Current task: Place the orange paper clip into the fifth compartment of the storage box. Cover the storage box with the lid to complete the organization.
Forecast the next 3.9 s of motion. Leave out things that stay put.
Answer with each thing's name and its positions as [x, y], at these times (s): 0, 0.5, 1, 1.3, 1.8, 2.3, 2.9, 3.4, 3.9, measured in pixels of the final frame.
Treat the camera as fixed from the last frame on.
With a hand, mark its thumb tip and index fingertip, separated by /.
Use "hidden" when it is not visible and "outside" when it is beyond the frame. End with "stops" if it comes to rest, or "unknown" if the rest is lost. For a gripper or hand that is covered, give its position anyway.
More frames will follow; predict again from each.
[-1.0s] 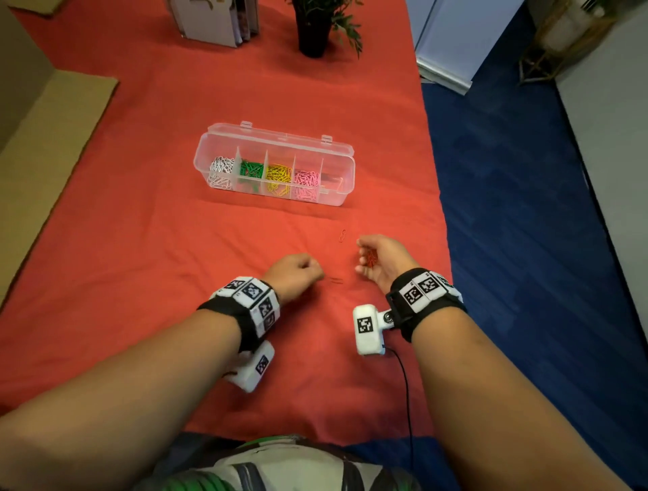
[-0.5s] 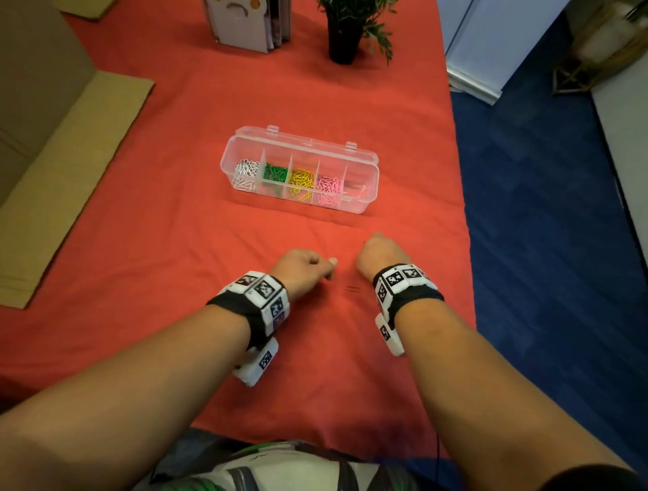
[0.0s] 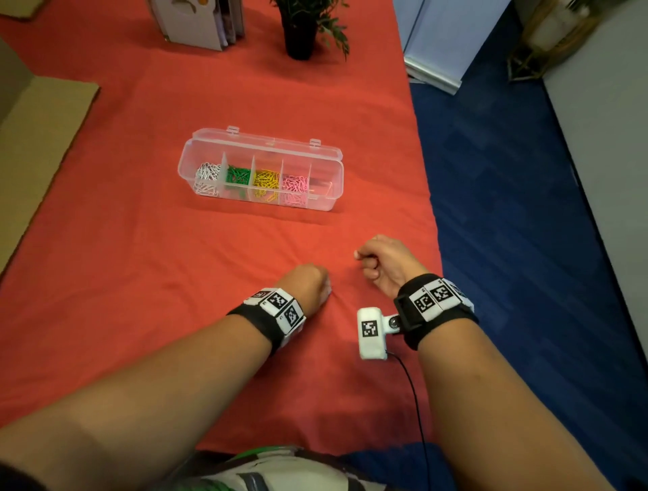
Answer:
clear plastic storage box with hinged lid: [262, 174] [262, 174] [262, 174] [262, 174] [260, 173] [257, 204] [254, 209] [252, 209] [258, 210]
bunch of orange paper clips: hidden [271, 241] [319, 179] [319, 179] [311, 182] [309, 219] [316, 221] hidden hidden
left hand: [330, 284]/[327, 284] [272, 227]/[290, 221] [332, 149]/[326, 145] [271, 159]/[285, 150] [179, 163]/[179, 147] [172, 192]/[176, 181] [149, 181]/[157, 169] [180, 203]/[175, 173] [180, 204]/[178, 174]
right hand: [360, 253]/[371, 246] [346, 232]/[337, 219] [360, 238]/[350, 234] [362, 215]/[352, 197] [342, 166]/[334, 151] [340, 208]/[330, 203] [336, 198]/[328, 173] [305, 231]/[298, 195] [205, 226]/[219, 183]

